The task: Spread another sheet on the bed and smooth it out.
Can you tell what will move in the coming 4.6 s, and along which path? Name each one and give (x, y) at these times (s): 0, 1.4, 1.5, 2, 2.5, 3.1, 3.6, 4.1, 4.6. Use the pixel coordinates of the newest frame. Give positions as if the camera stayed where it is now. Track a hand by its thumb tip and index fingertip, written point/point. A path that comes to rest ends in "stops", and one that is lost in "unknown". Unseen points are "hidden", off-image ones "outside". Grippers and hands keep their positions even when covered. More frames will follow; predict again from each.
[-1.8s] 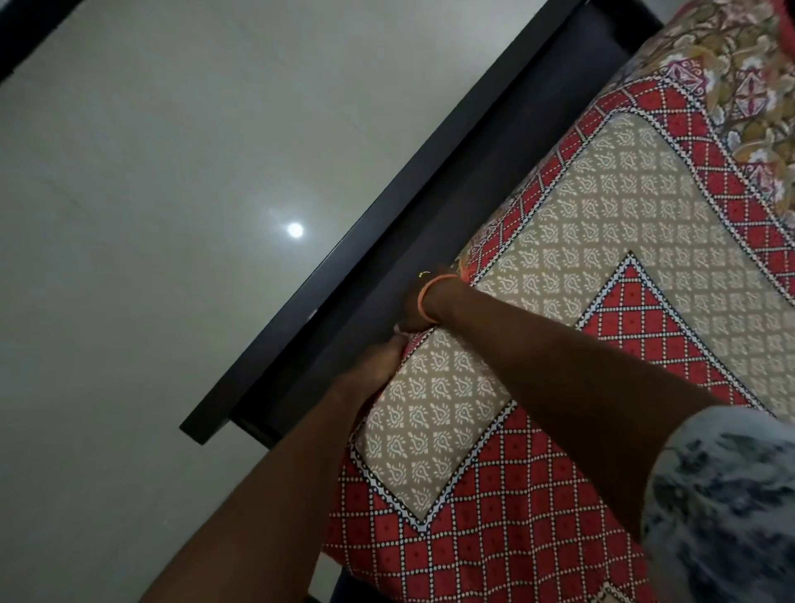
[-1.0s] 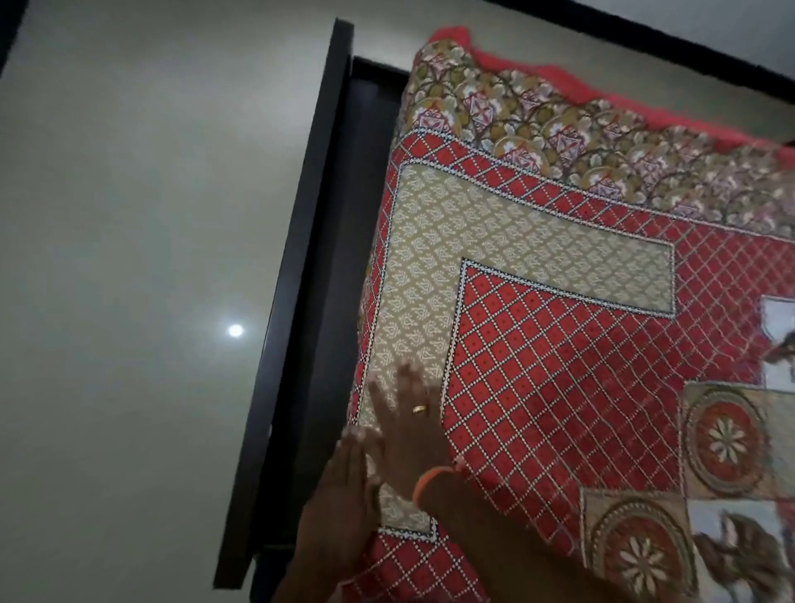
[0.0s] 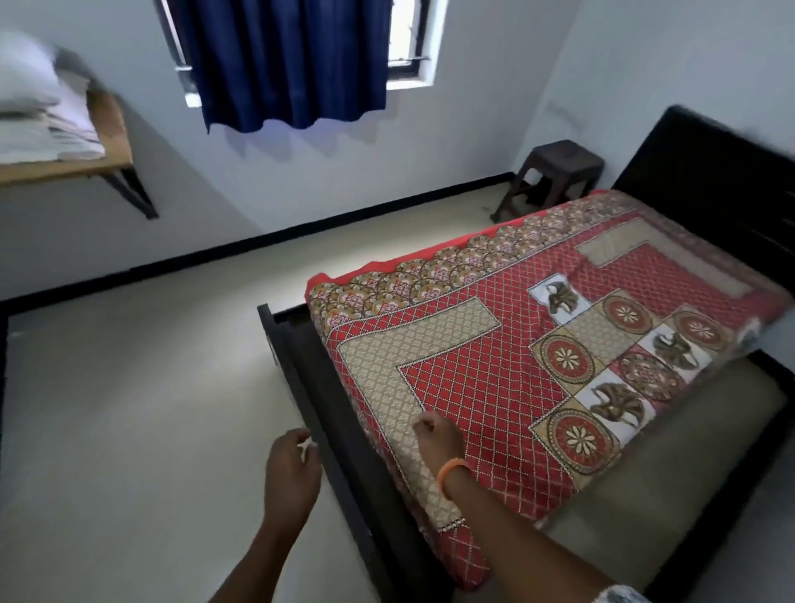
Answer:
red patterned bedsheet: (559, 342) (559, 342) (559, 342) (559, 342) (559, 342) (512, 355) (506, 352) (493, 340) (479, 338)
left hand: (308, 448)/(308, 433) (261, 190)/(264, 189) (278, 182)/(281, 182) (342, 153)/(340, 153) (415, 205)/(413, 200) (434, 244)/(436, 245) (445, 251)/(435, 257) (429, 246)/(430, 249) (418, 242)/(417, 241)
right hand: (418, 424)/(412, 427) (328, 210)/(316, 214) (340, 204)/(330, 210) (367, 186)/(359, 186) (414, 226)/(425, 238) (438, 265)/(431, 265) (439, 266)/(432, 258) (427, 243)/(422, 249) (393, 257)/(399, 260)

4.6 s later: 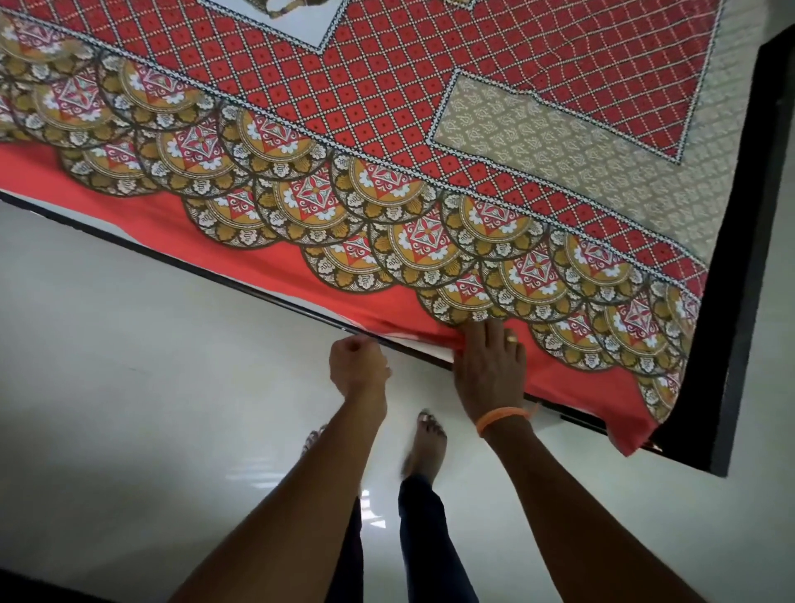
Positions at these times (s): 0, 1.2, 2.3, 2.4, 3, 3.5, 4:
red patterned bedsheet: (397, 162) (444, 200) (388, 125) (360, 121) (260, 59) (216, 57) (207, 40)
left hand: (367, 346)/(377, 344) (453, 374)/(450, 367) (377, 262)/(359, 221) (342, 279)/(324, 233) (138, 198)/(129, 225) (141, 264)/(145, 273) (166, 221)/(157, 202)
right hand: (469, 355)/(474, 333) (529, 393)/(536, 390) (415, 262)/(450, 226) (370, 263)/(405, 227) (188, 204)/(221, 162) (115, 242)/(135, 244) (183, 217)/(160, 181)

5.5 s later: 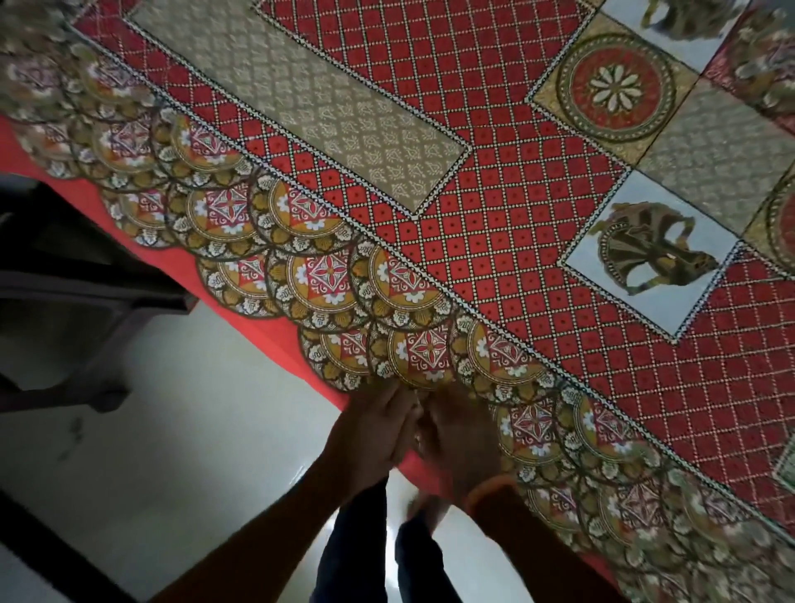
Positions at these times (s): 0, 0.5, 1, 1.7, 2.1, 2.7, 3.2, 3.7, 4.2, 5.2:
red patterned bedsheet: (484, 249) (499, 254) (505, 262) (556, 238) (556, 238) (556, 238) (556, 238) (556, 238) (556, 238) (618, 280)
left hand: (416, 405)/(411, 393) (401, 484)/(402, 475) (404, 542)/(400, 465) outside outside outside unknown

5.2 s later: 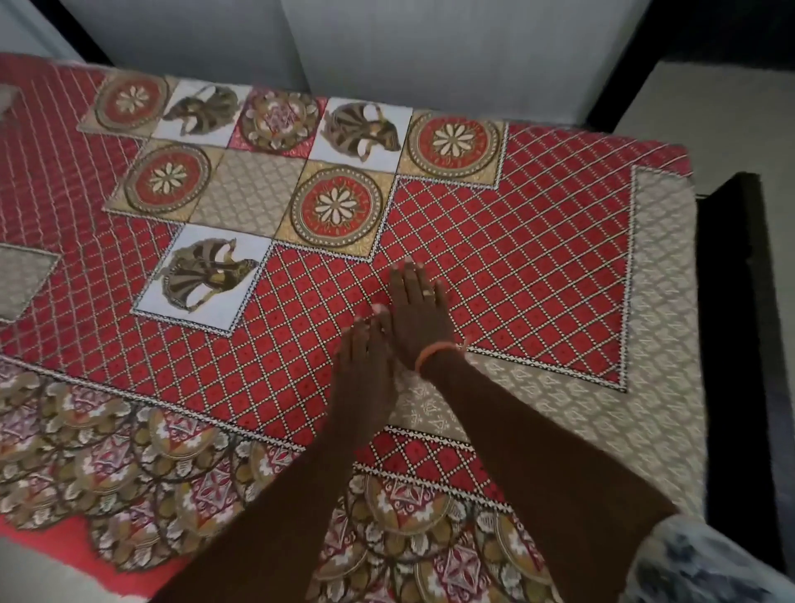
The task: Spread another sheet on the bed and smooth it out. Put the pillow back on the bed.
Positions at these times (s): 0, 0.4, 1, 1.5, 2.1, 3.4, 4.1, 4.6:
red patterned bedsheet: (311, 298) (363, 313) (405, 327) (434, 328) (452, 326) outside stops
left hand: (389, 358)/(375, 322) (486, 406)/(451, 358) (583, 500)/(580, 456) (648, 473)/(639, 425) (669, 418)/(677, 396) unknown
right hand: (388, 305)/(400, 272) (514, 330)/(540, 297) (563, 391)/(579, 354) (720, 397)/(695, 409) (710, 342)/(681, 348) unknown

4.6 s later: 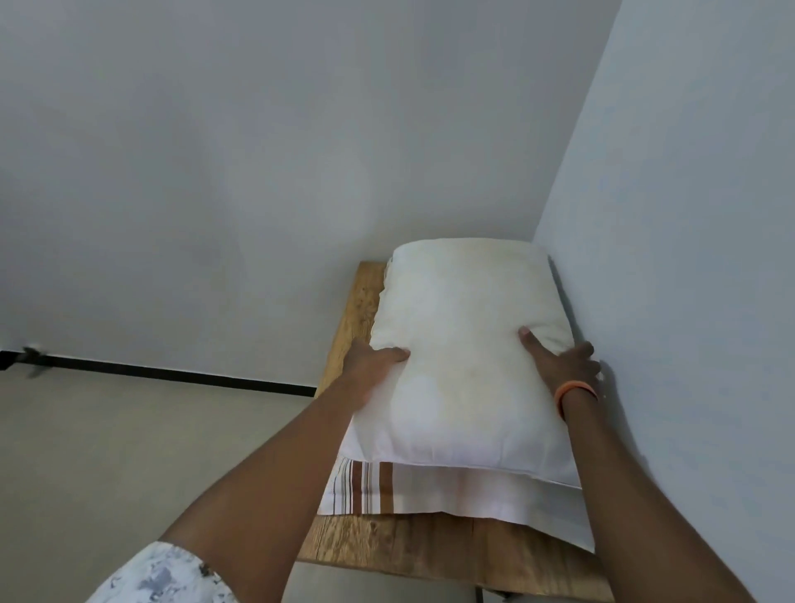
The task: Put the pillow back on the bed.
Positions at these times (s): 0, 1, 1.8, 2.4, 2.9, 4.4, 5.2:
plain white pillow: (470, 354) outside hidden hidden hidden hidden hidden
right hand: (521, 325)/(575, 348) outside unknown

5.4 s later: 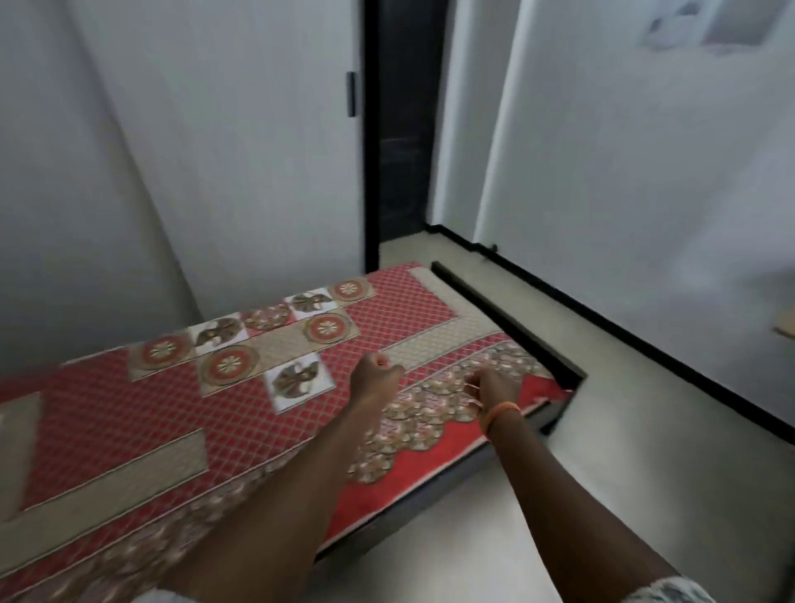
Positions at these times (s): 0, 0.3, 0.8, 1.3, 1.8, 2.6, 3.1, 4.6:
brown and cream striped pillow: hidden outside outside outside outside (666, 271) (459, 341) outside
left hand: (417, 362)/(409, 360) (638, 334)/(630, 332) outside outside outside (668, 237)/(650, 225) (452, 288)/(423, 278) outside
right hand: (489, 375)/(483, 373) (712, 359)/(706, 356) outside outside outside (675, 276)/(667, 282) (462, 319)/(460, 334) outside

